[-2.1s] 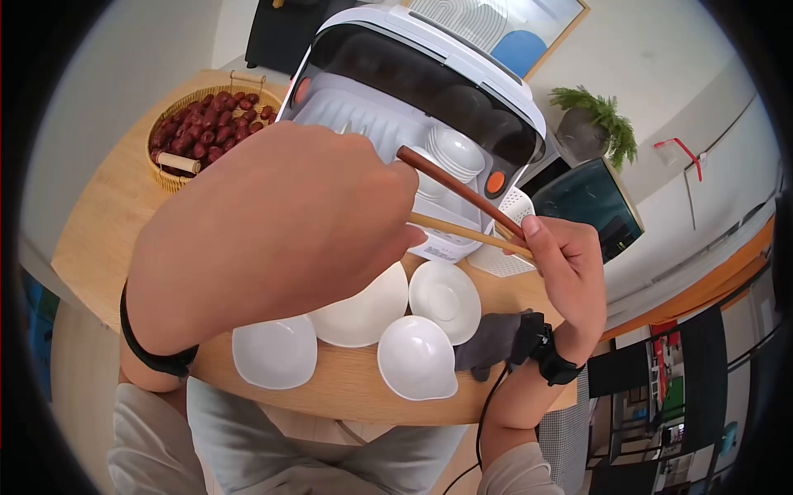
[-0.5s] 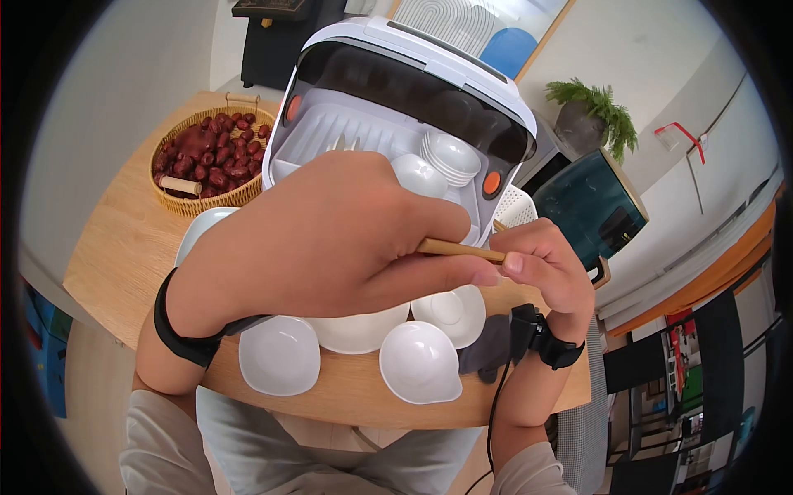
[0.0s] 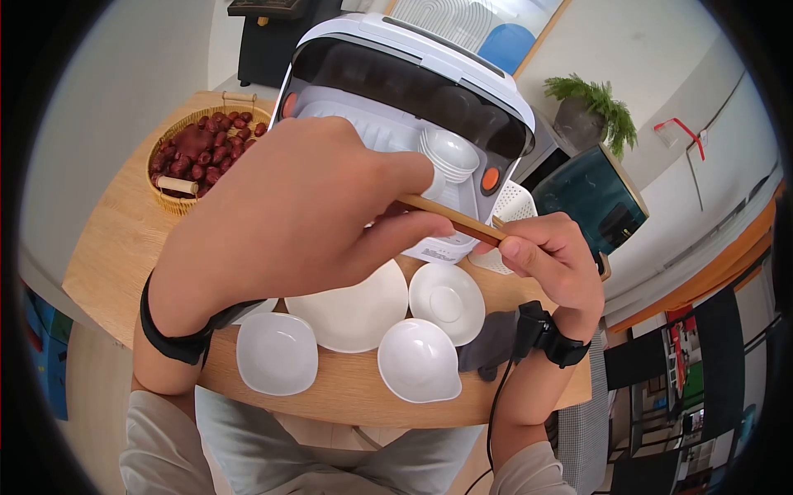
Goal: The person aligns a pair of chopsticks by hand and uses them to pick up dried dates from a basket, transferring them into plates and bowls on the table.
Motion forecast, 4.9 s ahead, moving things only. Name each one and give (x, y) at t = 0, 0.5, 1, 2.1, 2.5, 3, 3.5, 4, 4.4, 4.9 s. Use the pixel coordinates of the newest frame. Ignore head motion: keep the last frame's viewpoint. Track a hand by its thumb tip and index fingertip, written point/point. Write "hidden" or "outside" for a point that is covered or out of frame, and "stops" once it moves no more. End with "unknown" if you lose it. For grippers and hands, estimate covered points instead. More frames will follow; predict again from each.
pair of wooden chopsticks, one dark and one light: (461, 222) (478, 198) (501, 206) (469, 213) (472, 238) (461, 263) (467, 272) (456, 289) (458, 285) (456, 267)
left hand: (428, 229)/(370, 213) (407, 175)/(350, 163) (408, 177)/(357, 167) (414, 202)/(372, 183) (450, 261)/(405, 241) (447, 272)/(417, 255) (451, 283)/(415, 277) (452, 284)/(415, 282) (447, 278)/(423, 275) (438, 276)/(413, 260)
right hand: (500, 241)/(488, 259) (515, 216)/(498, 234) (553, 175)/(532, 193) (496, 236)/(476, 214) (481, 253)/(462, 228) (467, 275)/(445, 252) (468, 271)/(447, 249) (467, 272)/(450, 252) (454, 268)/(439, 247) (455, 251)/(448, 234)

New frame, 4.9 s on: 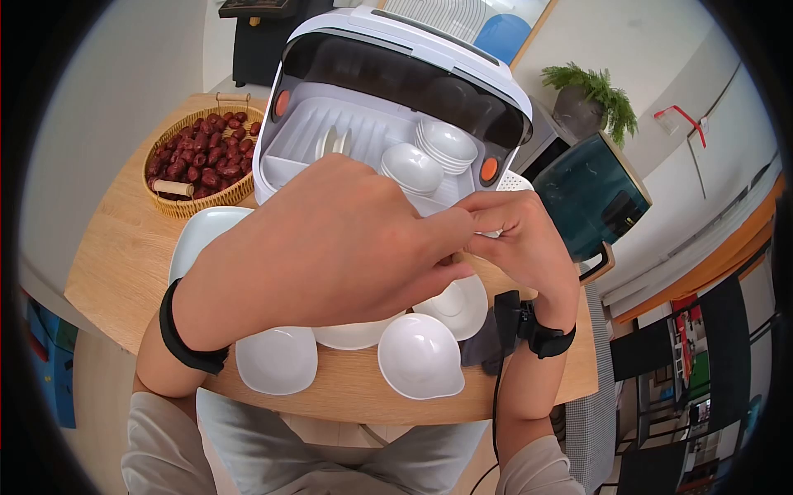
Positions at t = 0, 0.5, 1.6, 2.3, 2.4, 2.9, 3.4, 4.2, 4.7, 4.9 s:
left hand: (433, 269)/(405, 252) (438, 269)/(400, 253) (429, 262)/(403, 249) (422, 255)/(398, 244) (422, 260)/(403, 246) (426, 261)/(403, 251) (419, 269)/(405, 253) (409, 263)/(405, 247) (407, 263)/(411, 244) (418, 261)/(399, 244)
right hand: (452, 243)/(444, 225) (450, 244)/(444, 225) (453, 236)/(452, 220) (451, 246)/(438, 230) (451, 245)/(438, 229) (445, 247)/(436, 230) (438, 248)/(427, 233) (436, 244)/(425, 231) (429, 244)/(417, 231) (437, 243)/(426, 229)

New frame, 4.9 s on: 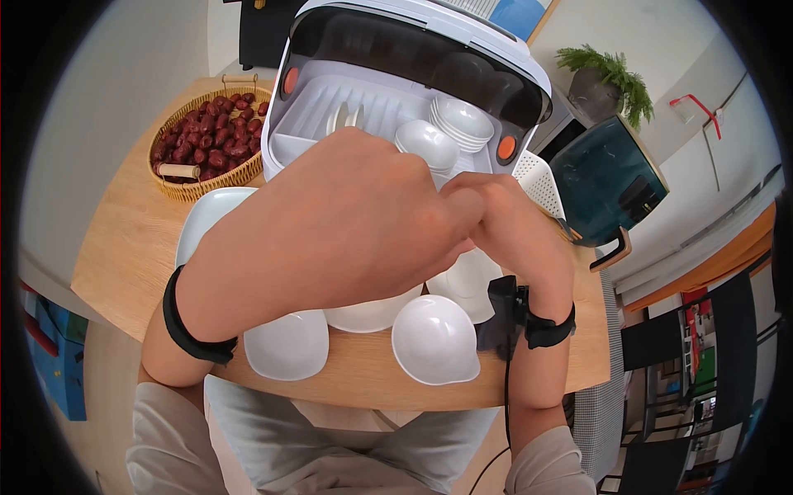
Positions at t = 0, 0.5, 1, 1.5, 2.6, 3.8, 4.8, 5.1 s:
pair of wooden chopsticks, one dark and one light: hidden hidden (470, 237) hidden (465, 141) (439, 214) (429, 247) (428, 248)
left hand: (437, 239)/(418, 220) (432, 231)/(417, 214) (438, 244)/(423, 216) (437, 237)/(421, 213) (398, 104)/(372, 104) (332, 207)/(336, 182) (336, 204)/(367, 178) unknown

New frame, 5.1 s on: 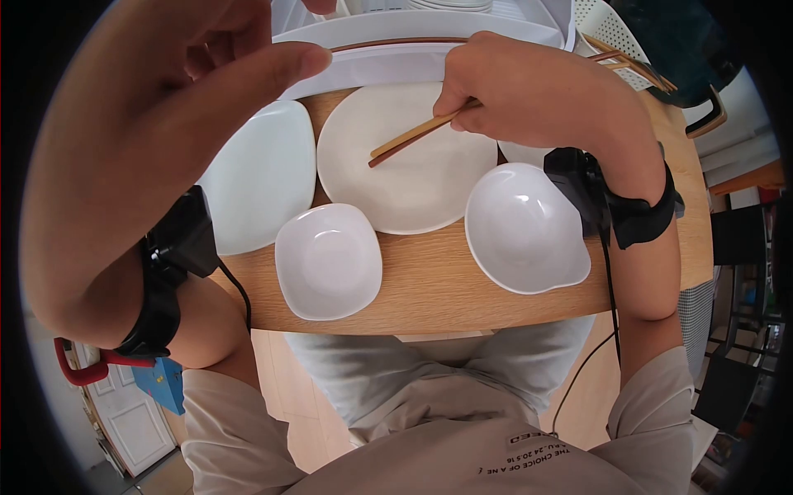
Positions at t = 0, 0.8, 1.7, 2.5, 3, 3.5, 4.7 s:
pair of wooden chopsticks, one dark and one light: (486, 100) (489, 96) (495, 96) (487, 104) (488, 107) (501, 107) (520, 115)
right hand: (461, 118)/(459, 110) (468, 102)/(461, 97) (469, 107)/(460, 102) (467, 115)/(462, 109) (474, 118)/(468, 113) (482, 116)/(478, 107) (514, 129)/(498, 121)

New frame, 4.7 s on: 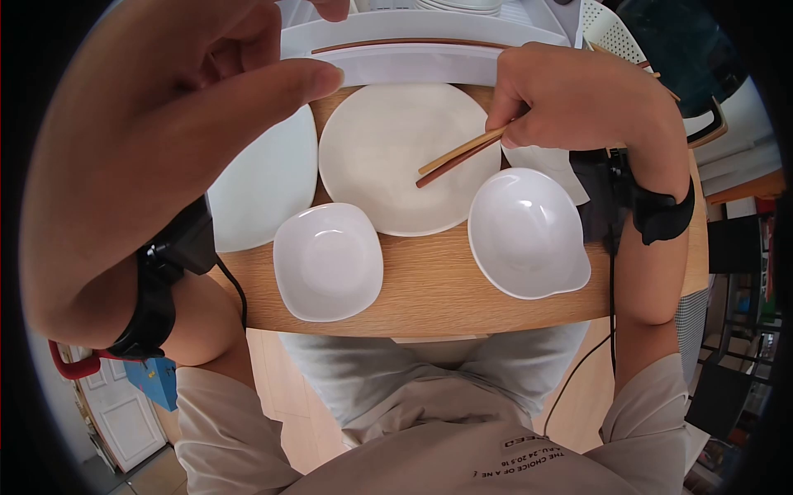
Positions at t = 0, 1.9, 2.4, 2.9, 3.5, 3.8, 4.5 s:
pair of wooden chopsticks, one dark and one light: (527, 120) (542, 115) (531, 141) (538, 113) (526, 137) (521, 125) (515, 129)
right hand: (521, 134)/(504, 125) (535, 128)/(520, 116) (522, 158)/(508, 144) (534, 132)/(521, 124) (515, 149)/(495, 137) (516, 149)/(496, 140) (512, 144)/(495, 139)

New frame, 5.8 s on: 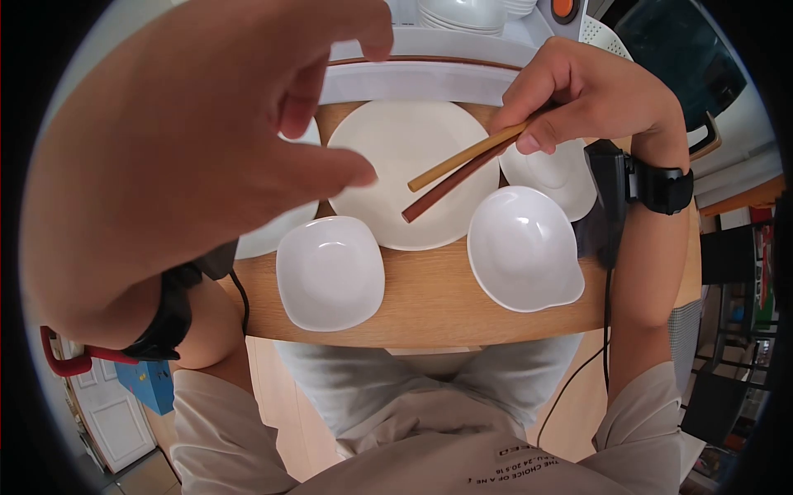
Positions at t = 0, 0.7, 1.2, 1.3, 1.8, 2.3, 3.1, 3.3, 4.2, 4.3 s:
pair of wooden chopsticks, one dark and one light: (520, 129) (511, 122) (520, 122) (525, 121) hidden (528, 60) (155, 41) (179, 42) (194, 62) (189, 70)
left hand: (315, 163)/(380, 56) (334, 203)/(394, 75) (359, 232)/(441, 77) (365, 239)/(451, 72) unknown
right hand: (525, 153)/(493, 136) (523, 141)/(492, 123) (539, 147)/(511, 127) (544, 146)/(513, 126) unknown

